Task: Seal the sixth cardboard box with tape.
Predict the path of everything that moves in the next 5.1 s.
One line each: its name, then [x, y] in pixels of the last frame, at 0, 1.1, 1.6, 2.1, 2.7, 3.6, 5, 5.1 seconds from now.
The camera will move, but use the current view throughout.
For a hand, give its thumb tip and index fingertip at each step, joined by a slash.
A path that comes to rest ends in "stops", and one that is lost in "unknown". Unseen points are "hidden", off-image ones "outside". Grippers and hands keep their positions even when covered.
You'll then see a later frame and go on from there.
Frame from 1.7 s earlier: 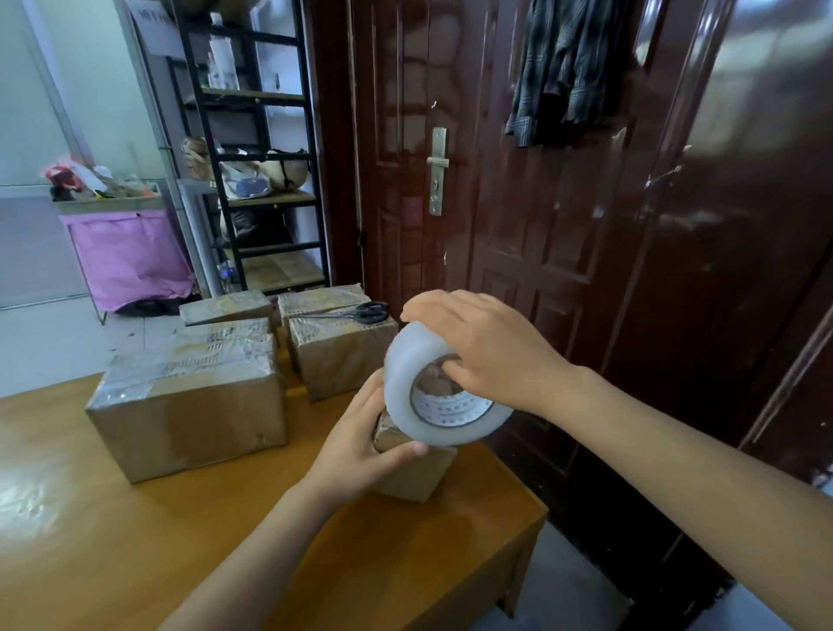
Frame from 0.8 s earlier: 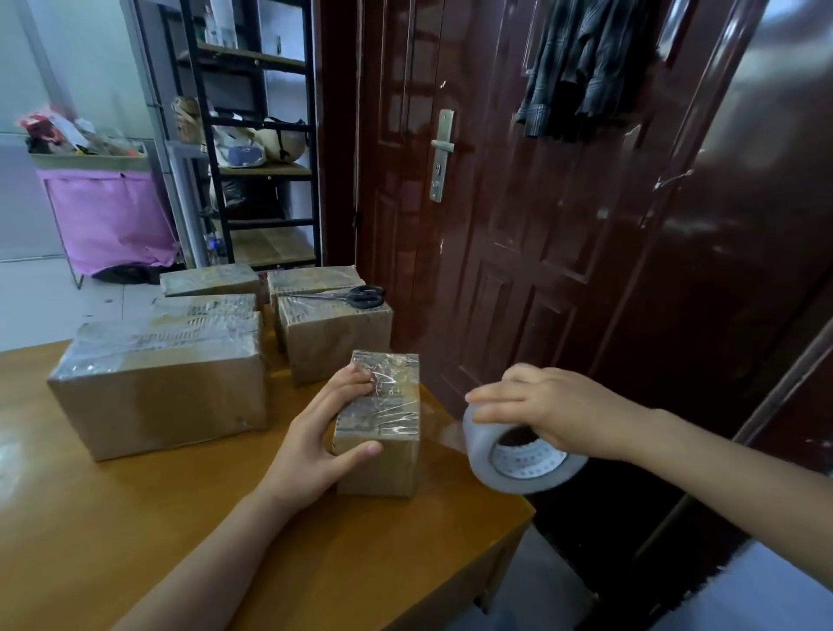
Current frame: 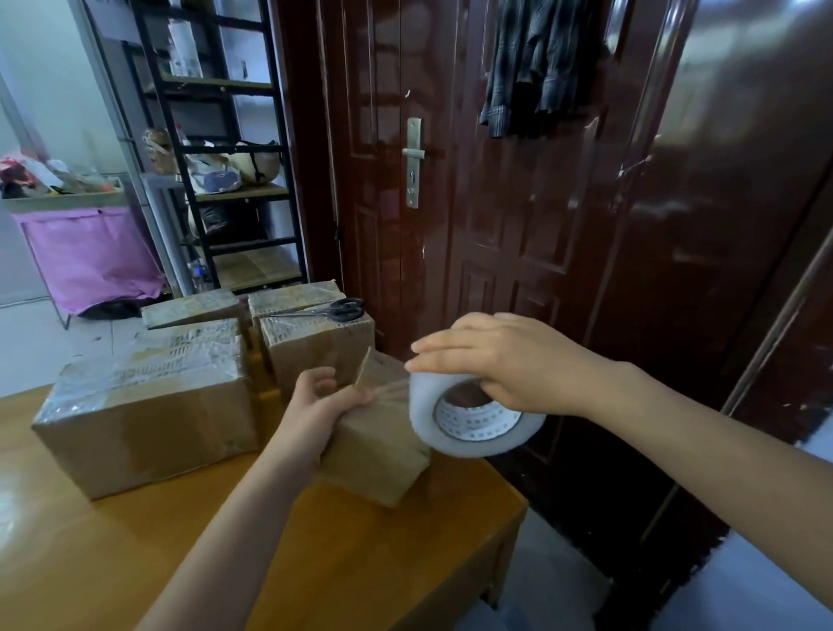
roll of clear packing tape: [476, 409] [519, 467] [472, 427] [403, 387] [525, 471] [451, 448] [461, 425] [439, 410]
small taped cardboard box: [375, 429] [363, 442] [363, 426] [330, 447] [335, 433] [346, 435] [355, 431] [345, 434]
left hand: [379, 387]/[342, 367] [384, 414]/[359, 402] [368, 391]/[346, 382] [315, 404]/[348, 384] [311, 409]/[346, 418] [324, 409]/[325, 405] [365, 393]/[337, 419] [345, 392]/[332, 417]
right hand: [480, 364]/[407, 358] [508, 428]/[441, 432] [475, 401]/[406, 363] [419, 390]/[397, 315] [521, 448]/[441, 438] [453, 426]/[376, 393] [472, 432]/[452, 382] [446, 402]/[417, 353]

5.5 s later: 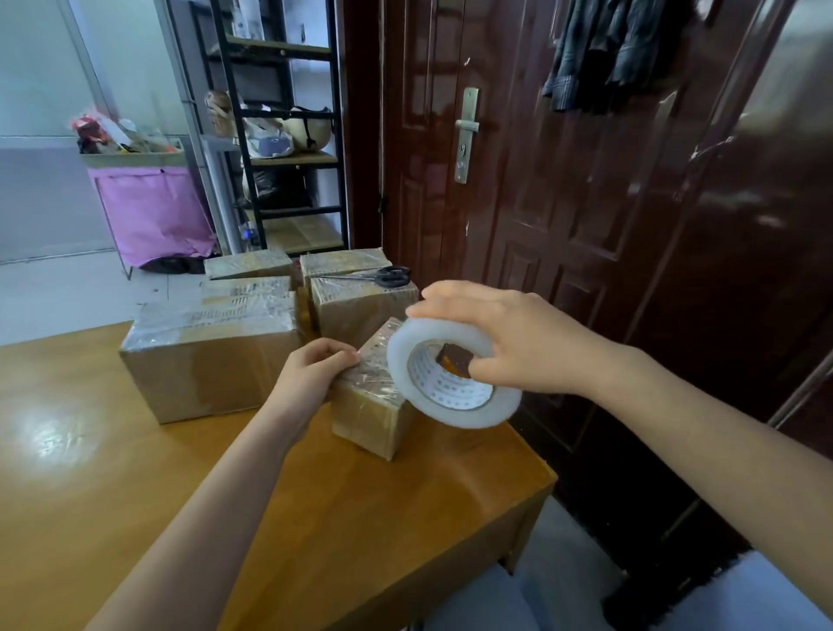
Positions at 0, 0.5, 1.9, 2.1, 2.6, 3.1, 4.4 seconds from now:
roll of clear packing tape: [454, 373] [509, 458] [459, 445] [461, 443] stops
small taped cardboard box: [374, 394] [391, 392] [395, 368] [402, 366] [399, 353] stops
black-handled scissors: [375, 276] [375, 276] [375, 276] [375, 276] [376, 277] [394, 264] [470, 356]
left hand: [359, 353]/[365, 357] [409, 359]/[372, 374] [373, 326]/[374, 328] [378, 325]/[377, 330] [414, 373]/[403, 353] stops
right hand: [472, 359]/[404, 306] [511, 443]/[451, 374] [418, 410]/[394, 382] [394, 398]/[399, 380] [400, 265]/[397, 268] [403, 269]/[408, 253] [487, 349]/[488, 329]

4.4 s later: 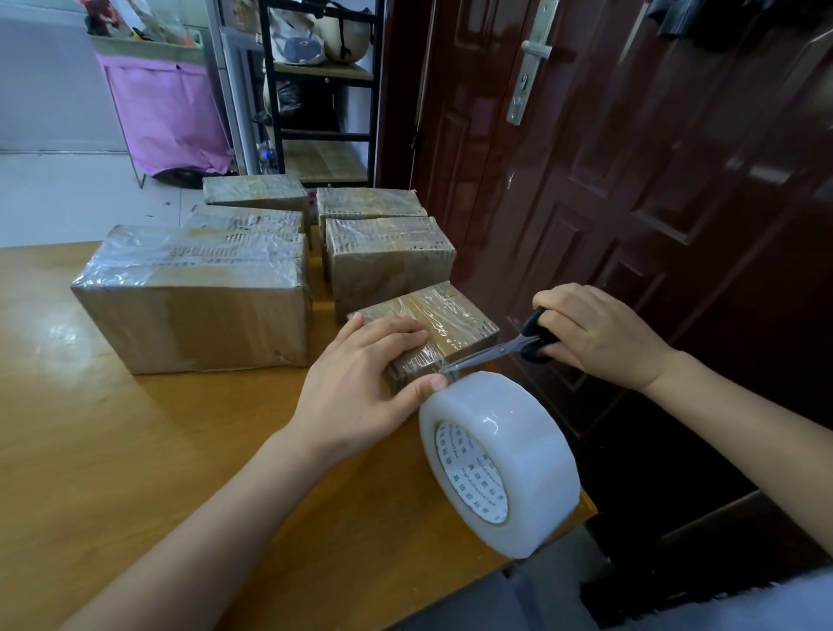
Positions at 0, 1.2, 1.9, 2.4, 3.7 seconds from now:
roll of clear packing tape: [498, 463] [494, 461] [508, 491] [544, 468] [479, 504]
small taped cardboard box: [427, 338] [426, 336] [428, 342] [428, 335] [390, 316]
black-handled scissors: [510, 346] [409, 232] stops
left hand: [448, 367]/[429, 328] [448, 369]/[430, 328] [435, 354]/[428, 320] [431, 366]/[430, 340] [364, 370]/[395, 309]
right hand: [531, 339]/[540, 316] [441, 358]/[471, 386] [457, 396]/[463, 403] [532, 359]/[535, 381] [431, 413]/[409, 371]

